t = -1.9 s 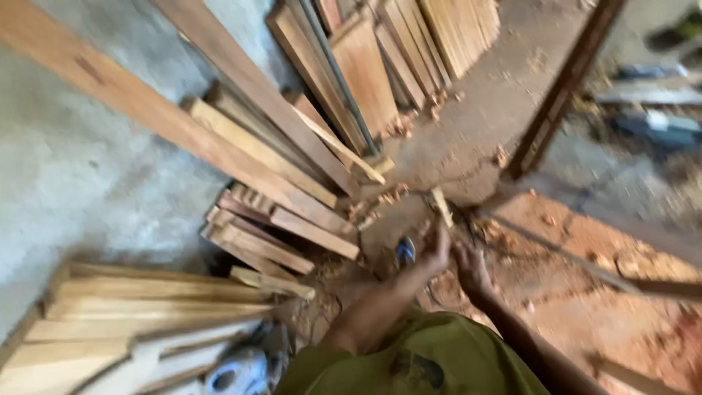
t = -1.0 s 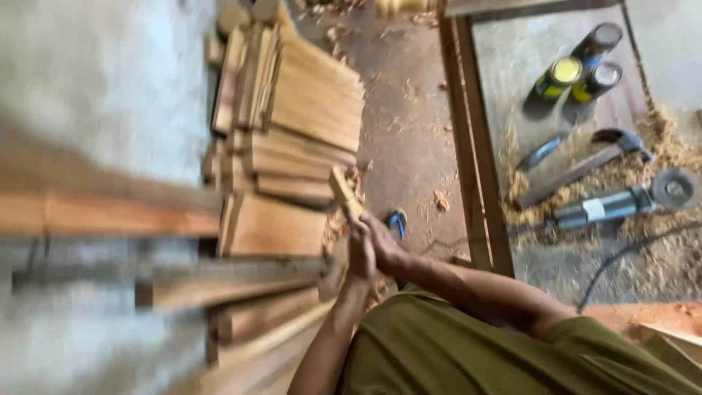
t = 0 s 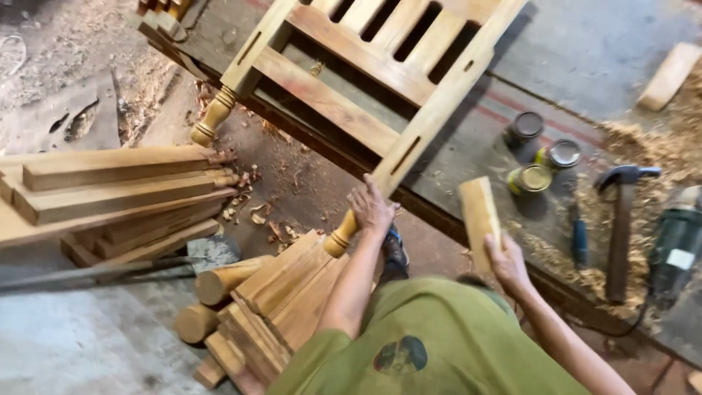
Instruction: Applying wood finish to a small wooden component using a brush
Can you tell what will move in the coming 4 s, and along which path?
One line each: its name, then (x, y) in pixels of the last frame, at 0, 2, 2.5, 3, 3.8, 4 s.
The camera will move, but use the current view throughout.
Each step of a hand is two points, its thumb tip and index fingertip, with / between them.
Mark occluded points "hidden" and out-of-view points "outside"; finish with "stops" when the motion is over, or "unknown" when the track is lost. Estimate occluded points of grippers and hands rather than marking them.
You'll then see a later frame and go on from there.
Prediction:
small bundle of short wooden slats: (483, 228) (468, 180) (469, 190) hidden hidden hidden
right hand: (489, 232)/(487, 240) (449, 204)/(494, 195) (503, 376)/(507, 375) outside outside outside

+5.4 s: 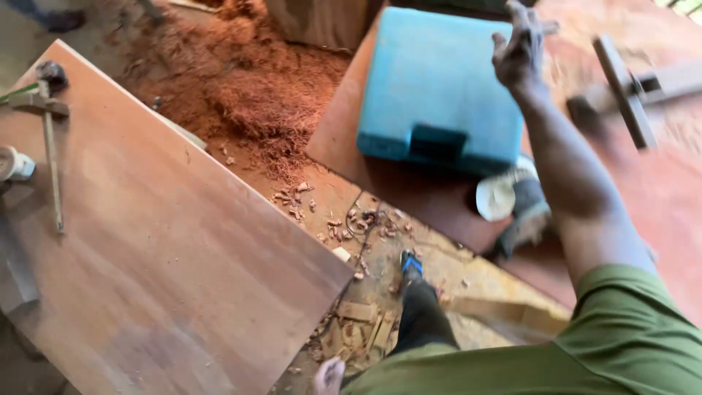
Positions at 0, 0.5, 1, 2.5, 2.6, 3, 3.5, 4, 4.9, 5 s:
three-compartment wooden nail box: hidden outside (218, 190) outside outside outside outside outside outside outside
white plastic bag: hidden outside (160, 152) outside outside outside outside outside outside outside
right hand: (496, 33)/(507, 4) outside (283, 217)/(266, 203) outside outside outside outside outside outside outside

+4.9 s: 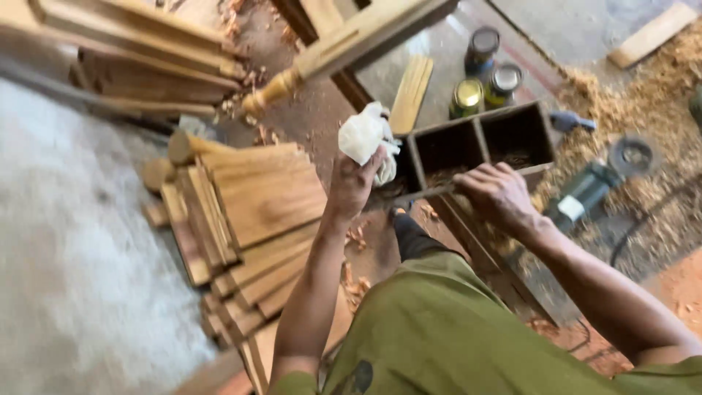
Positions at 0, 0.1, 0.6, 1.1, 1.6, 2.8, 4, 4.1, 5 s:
three-compartment wooden nail box: (452, 151) (463, 91) outside outside (566, 5) stops
white plastic bag: (367, 139) (370, 71) outside outside outside outside outside outside outside
left hand: (386, 140)/(385, 145) (389, 71)/(387, 71) outside outside outside outside outside outside outside
right hand: (459, 189)/(456, 188) (466, 140)/(464, 138) (564, 44)/(567, 17) (547, 47)/(549, 32) (539, 8)/(543, 4) (520, 0)/outside outside outside outside

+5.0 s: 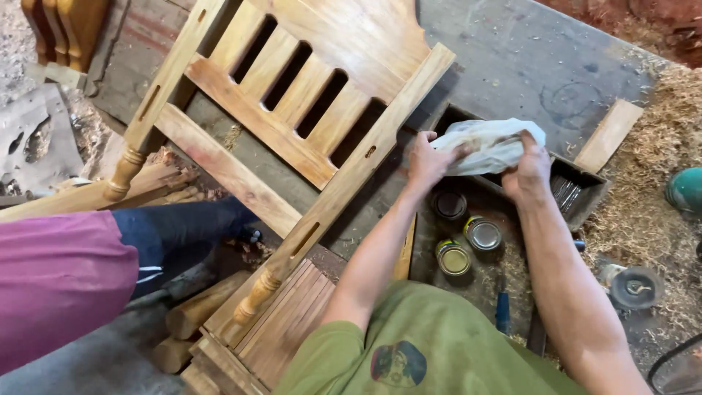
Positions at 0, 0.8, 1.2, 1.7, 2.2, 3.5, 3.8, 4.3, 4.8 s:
white plastic bag: (486, 147) (471, 160) (462, 153) (474, 152) (467, 151) (455, 152) (469, 143) (468, 152) (476, 156)
left hand: (470, 146)/(433, 133) (441, 146)/(436, 153) (432, 152)/(426, 147) (438, 149)/(432, 146) (422, 149)/(426, 143) (422, 131)/(429, 124) (448, 123)/(445, 114) (434, 131)/(439, 123) (438, 149)/(442, 144)
right hand: (515, 127)/(518, 124) (496, 153)/(503, 142) outside (653, 217)/(649, 197) (443, 169)/(461, 164) (451, 150)/(451, 154) (464, 138)/(467, 145) (453, 138)/(457, 149) (458, 152)/(460, 162)

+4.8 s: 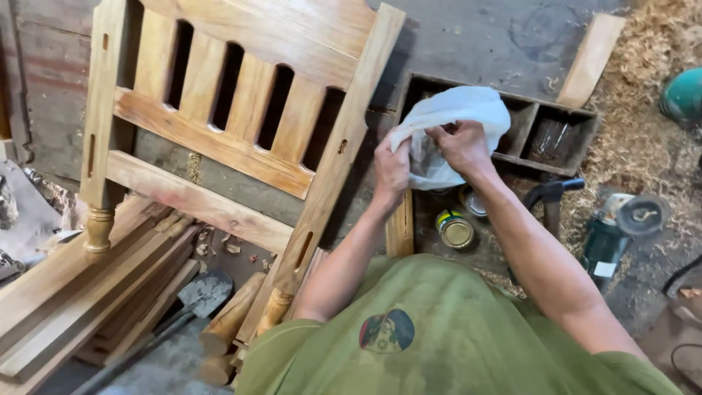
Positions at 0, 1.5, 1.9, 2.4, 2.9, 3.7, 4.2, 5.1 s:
three-compartment wooden nail box: (505, 124) (505, 124) (505, 124) (505, 124) (505, 124) (482, 129) stops
white plastic bag: (452, 129) (389, 126) (392, 127) (385, 118) (374, 128) (386, 114) (395, 111) (389, 109)
left hand: (410, 135)/(414, 127) (341, 111)/(326, 117) (344, 116)/(331, 119) (336, 111)/(332, 113) (330, 119)/(330, 123) (386, 120)/(382, 111) (394, 117)/(392, 103) (388, 119)/(385, 106)
right hand: (432, 128)/(437, 138) (524, 118)/(523, 105) (496, 126)/(506, 114) (505, 126)/(498, 108) (418, 143)/(446, 93) (483, 133)/(469, 136) (482, 154)/(478, 152) (485, 136)/(481, 128)

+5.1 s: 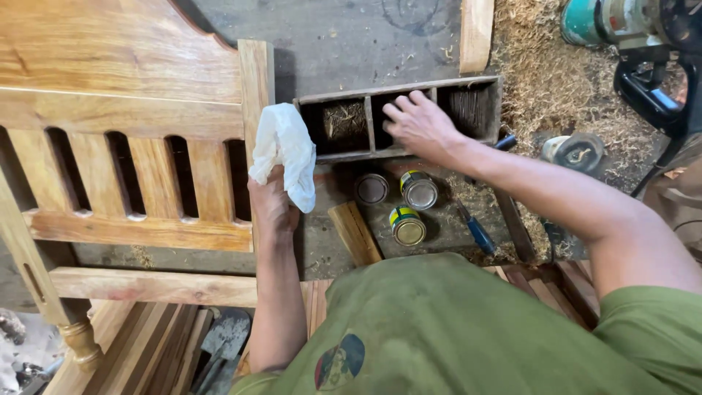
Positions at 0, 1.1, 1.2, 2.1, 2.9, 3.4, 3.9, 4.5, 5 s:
white plastic bag: (284, 153) (350, 130) (348, 132) (346, 128) stops
left hand: (288, 162)/(282, 148) (339, 142)/(336, 131) (351, 136)/(338, 137) (361, 169)/(359, 148) (348, 160)/(358, 149) (347, 162)/(359, 149) (349, 158)/(362, 151) (355, 155)/(362, 155) (359, 145)/(365, 146)
right hand: (401, 133)/(394, 125) (528, 147)/(543, 133) (509, 154)/(522, 142) (410, 123)/(418, 119) (452, 115)/(453, 112) (442, 131)/(431, 118) (420, 131)/(421, 122) (433, 110)/(436, 111) (421, 116)/(422, 112)

